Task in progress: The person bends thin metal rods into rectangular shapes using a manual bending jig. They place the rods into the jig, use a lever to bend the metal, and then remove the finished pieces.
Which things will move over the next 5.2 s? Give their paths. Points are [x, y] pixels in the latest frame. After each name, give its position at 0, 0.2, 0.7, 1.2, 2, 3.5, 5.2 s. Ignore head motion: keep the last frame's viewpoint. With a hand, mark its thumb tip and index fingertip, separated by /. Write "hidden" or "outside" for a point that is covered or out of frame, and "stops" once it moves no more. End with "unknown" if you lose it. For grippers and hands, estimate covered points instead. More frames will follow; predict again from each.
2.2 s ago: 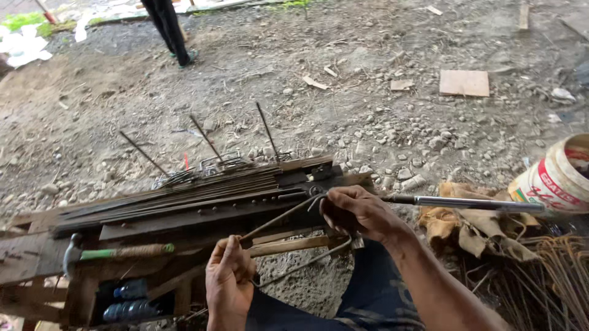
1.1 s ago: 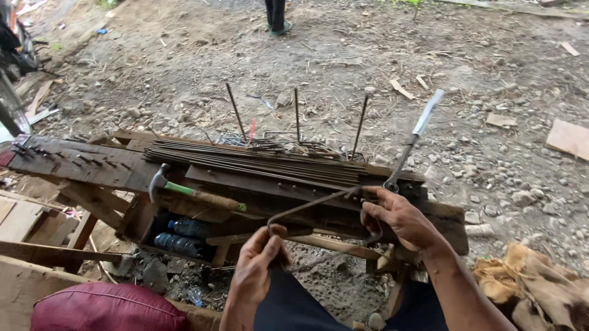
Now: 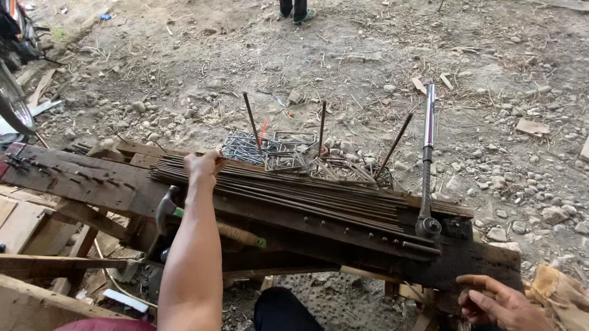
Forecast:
thin metal rod: hidden hidden hidden hidden [368, 246] [475, 284] [437, 270]
green-handled claw hammer: [210, 226] [210, 226] [210, 226] [210, 226] [210, 226] [210, 226] [246, 268]
left hand: [215, 152]/[210, 155] [215, 165]/[189, 143] [264, 181]/[269, 174] [288, 185]/[288, 180] [368, 248]/[378, 251] outside outside
right hand: [474, 295]/[458, 280] [465, 298]/[451, 284] [463, 317]/[450, 306] outside [468, 308]/[472, 276] [455, 321]/[448, 322] [292, 305]/[288, 291]

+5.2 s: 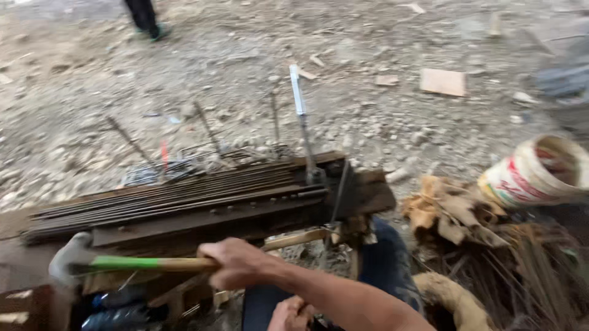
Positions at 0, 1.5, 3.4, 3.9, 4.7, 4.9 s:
thin metal rod: [337, 204] [366, 198] [333, 222] [363, 196] [366, 192] [368, 191]
green-handled claw hammer: [158, 264] [420, 231] [415, 217] [393, 227] [472, 225] [402, 232]
left hand: [314, 303]/[319, 303] [332, 246]/[328, 257] [275, 310]/[287, 311] [319, 271]/[313, 283] [326, 260]/[318, 274] [329, 256]/[333, 272]
right hand: [220, 278]/[213, 269] [417, 247]/[417, 249] [417, 224]/[400, 229] [400, 241]/[395, 254] [458, 243]/[441, 259] [411, 247]/[398, 242]

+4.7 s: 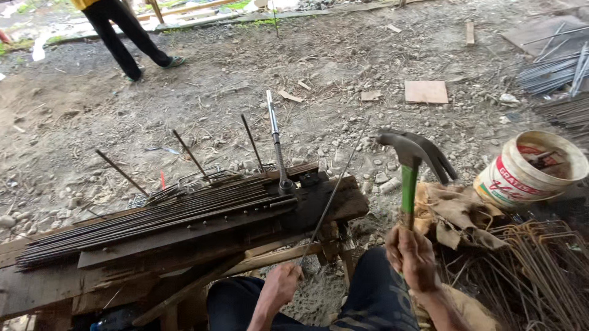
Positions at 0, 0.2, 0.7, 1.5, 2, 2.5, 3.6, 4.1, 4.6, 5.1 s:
thin metal rod: [331, 198] [332, 196] [335, 187] [310, 233] [305, 240] [311, 235] [304, 252] [305, 249] [306, 247] [307, 244]
green-handled claw hammer: [408, 211] [365, 231] [371, 227] [387, 211] [392, 211] [395, 208] [397, 213] [374, 215] [388, 207] [374, 223]
left hand: [299, 267]/[291, 281] [300, 262]/[304, 278] [304, 245]/[308, 259] [275, 314]/[278, 329] outside [264, 316]/outside outside unknown
right hand: [402, 231]/[392, 250] [375, 244]/[368, 243] [380, 244]/[361, 253] [397, 234]/[387, 254] [390, 223]/[382, 247] [392, 224]/[385, 206] [402, 235]/[396, 255] [382, 226]/[379, 248] [390, 227]/[385, 243] [380, 241]/[381, 260]

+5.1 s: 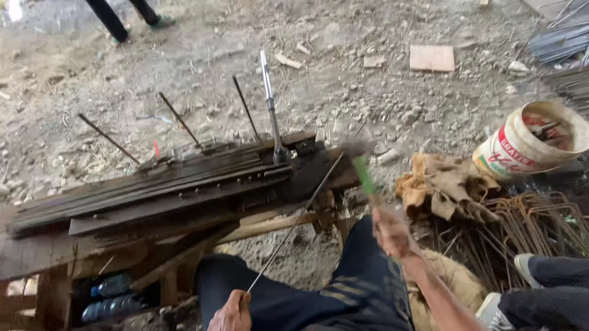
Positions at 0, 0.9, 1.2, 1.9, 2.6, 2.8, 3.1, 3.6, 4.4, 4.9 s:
thin metal rod: [302, 214] [300, 215] [297, 220] [297, 215] [284, 220] [281, 220] [270, 199] [246, 190] [216, 186] [194, 186]
green-handled claw hammer: [370, 193] [144, 241] [77, 257] [79, 250] stops
left hand: [249, 293]/[247, 302] [255, 291]/[252, 297] [253, 291]/[252, 297] [241, 294]/[243, 299] [200, 317]/[205, 316] [188, 308]/[193, 308] [149, 265]/[152, 261] [130, 232]/[127, 229] [119, 204]/[91, 194] [231, 183]/[230, 178]
right hand: [375, 212]/[376, 229] [190, 254]/[178, 243] [114, 253]/[110, 252] [228, 189]/[221, 181] [351, 140]/[350, 133] [361, 140]/[359, 135] [374, 140]/[375, 138] [359, 151]/[363, 149] [313, 161]/[317, 161] [296, 158]/[300, 157]

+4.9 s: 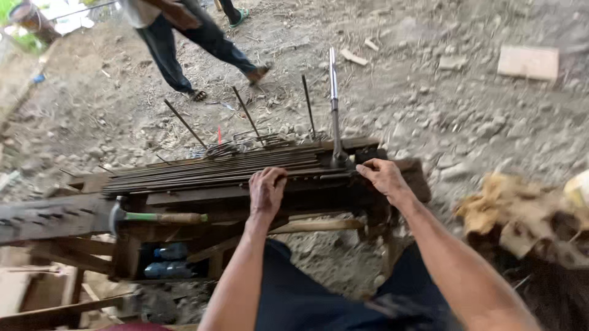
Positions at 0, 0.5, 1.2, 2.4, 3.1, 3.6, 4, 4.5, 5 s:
thin metal rod: [253, 180] [236, 186] [237, 192] [244, 184] [240, 188] stops
metal bending lever with chrome handle: [335, 104] [332, 109] [413, 120] [458, 144] [494, 216] [493, 252] [492, 229] [477, 175] [332, 114]
left hand: [287, 181]/[287, 177] [283, 183]/[282, 181] [280, 185]/[280, 187] [284, 184]/[281, 181] stops
right hand: [355, 165]/[359, 164] [344, 138]/[329, 138] [395, 142]/[391, 131] [453, 149]/[437, 146] [452, 217]/[474, 217] [447, 240]/[480, 244] [456, 222]/[474, 228] [457, 189]/[468, 171] [348, 184]/[356, 185]

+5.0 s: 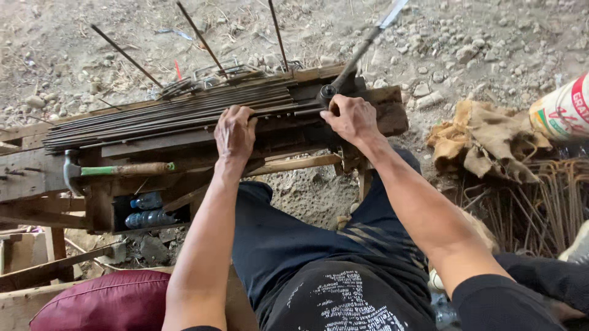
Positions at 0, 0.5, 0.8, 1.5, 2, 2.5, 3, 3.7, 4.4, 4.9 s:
thin metal rod: [204, 126] [237, 113] [321, 59] [350, 47] [393, 96] [368, 102] [372, 102] [368, 102] [375, 95] [374, 106]
metal bending lever with chrome handle: [369, 40] [369, 40] [369, 40] [369, 40] [369, 40] [369, 40] [369, 40] [354, 30] [410, 38] [423, 44]
left hand: [256, 120]/[253, 114] [258, 107]/[263, 103] [319, 66]/[328, 62] [290, 131]/[292, 123] [219, 121]/[215, 103] [245, 131]/[242, 121] [245, 133]/[244, 123] [241, 132]/[240, 121] [247, 132]/[240, 116] [247, 135]/[243, 120]
right hand: [324, 115]/[333, 116] [359, 83]/[361, 77] [351, 102]/[329, 106] [399, 107]/[399, 106] [389, 97]/[388, 98] [388, 100]/[388, 98] [326, 74]/[307, 70] [343, 52]/[338, 45] [418, 35]/[405, 37] [414, 60]/[402, 56]

